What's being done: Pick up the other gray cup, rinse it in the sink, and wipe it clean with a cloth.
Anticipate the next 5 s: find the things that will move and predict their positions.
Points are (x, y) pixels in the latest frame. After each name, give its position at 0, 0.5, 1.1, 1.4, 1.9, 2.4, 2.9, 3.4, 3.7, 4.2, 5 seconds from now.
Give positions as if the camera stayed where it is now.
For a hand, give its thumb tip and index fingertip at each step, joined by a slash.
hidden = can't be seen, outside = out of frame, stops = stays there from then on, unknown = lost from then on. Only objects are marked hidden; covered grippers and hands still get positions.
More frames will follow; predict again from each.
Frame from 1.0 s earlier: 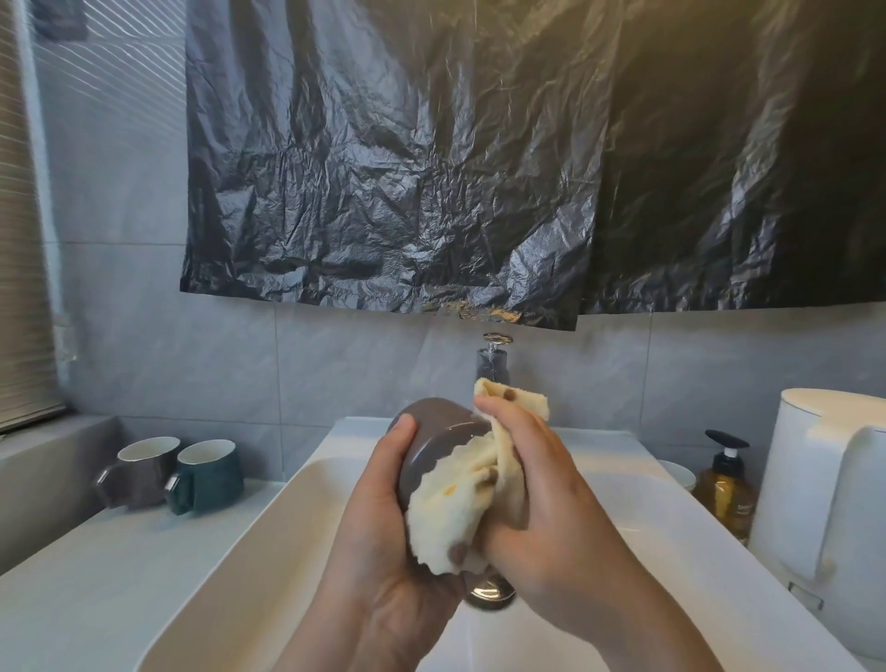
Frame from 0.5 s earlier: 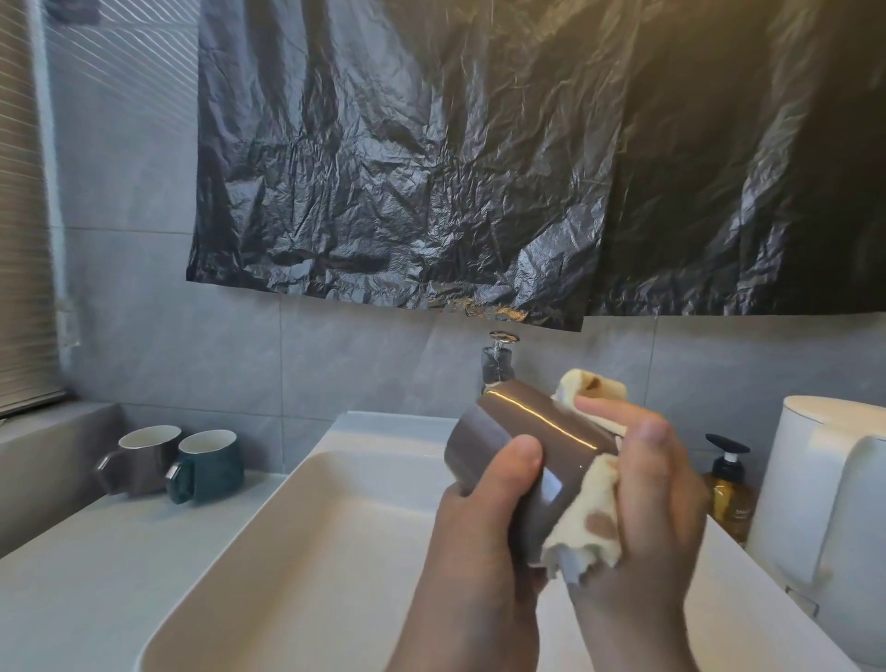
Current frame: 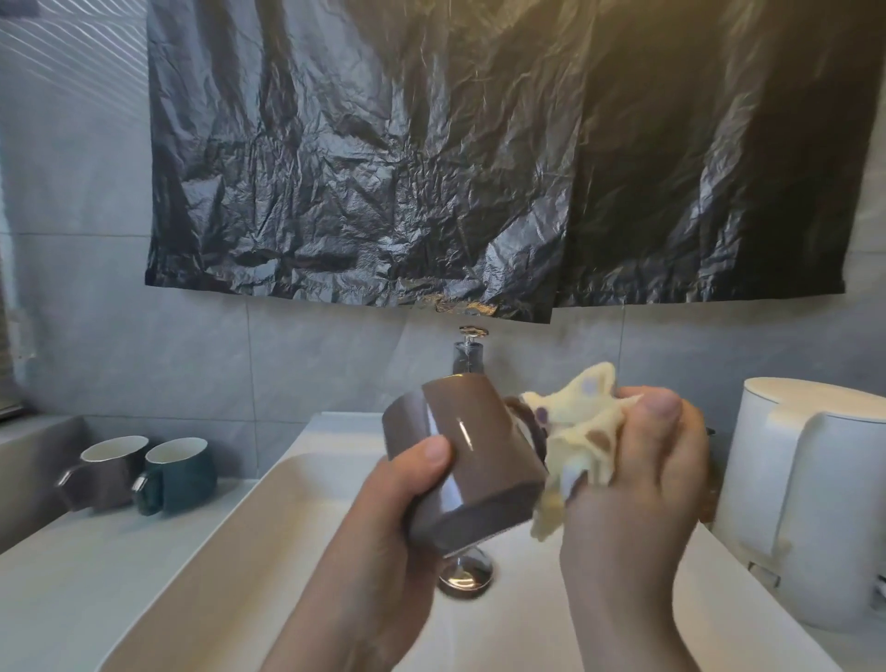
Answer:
gray mug with angular handle: (465, 460) (462, 498) (408, 450) (388, 439) (391, 460) (300, 404) (220, 358) (217, 354) (224, 354) (81, 419) (159, 433)
cream polka-dot cloth: (577, 436) (541, 446) (490, 461) (421, 471) (471, 481) (409, 467) (357, 413) (369, 419) stops
left hand: (484, 495)/(515, 432) (488, 550)/(473, 431) (410, 433)/(426, 407) (380, 416)/(416, 416) (371, 439)/(415, 416) (293, 382)/(284, 392) (235, 355)/(204, 345) (227, 351)/(216, 343) (218, 339)/(228, 317) (40, 520)/(74, 392) (101, 442)/(119, 426)
right hand: (669, 388)/(618, 405) (565, 380)/(544, 458) (525, 397)/(479, 389) (456, 433)/(457, 379) (484, 417)/(450, 439) (422, 438)/(412, 412) (363, 396)/(367, 397) (314, 356)/(290, 364) (304, 333)/(275, 360) (200, 368)/(211, 410) (169, 452)/(154, 455)

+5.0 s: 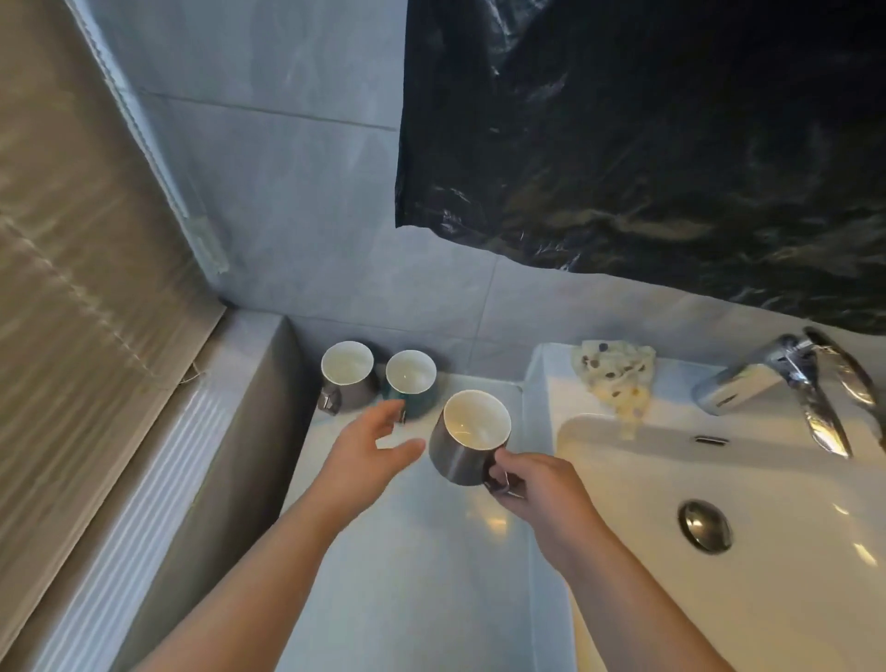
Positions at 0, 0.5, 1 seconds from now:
gray mug with angular handle: (471, 436) (469, 391) (469, 389)
left hand: (421, 444)/(405, 403) (327, 397)/(335, 393) (325, 396)/(337, 396)
right hand: (493, 463)/(493, 478) (469, 413)/(466, 430) (469, 408)/(462, 428)

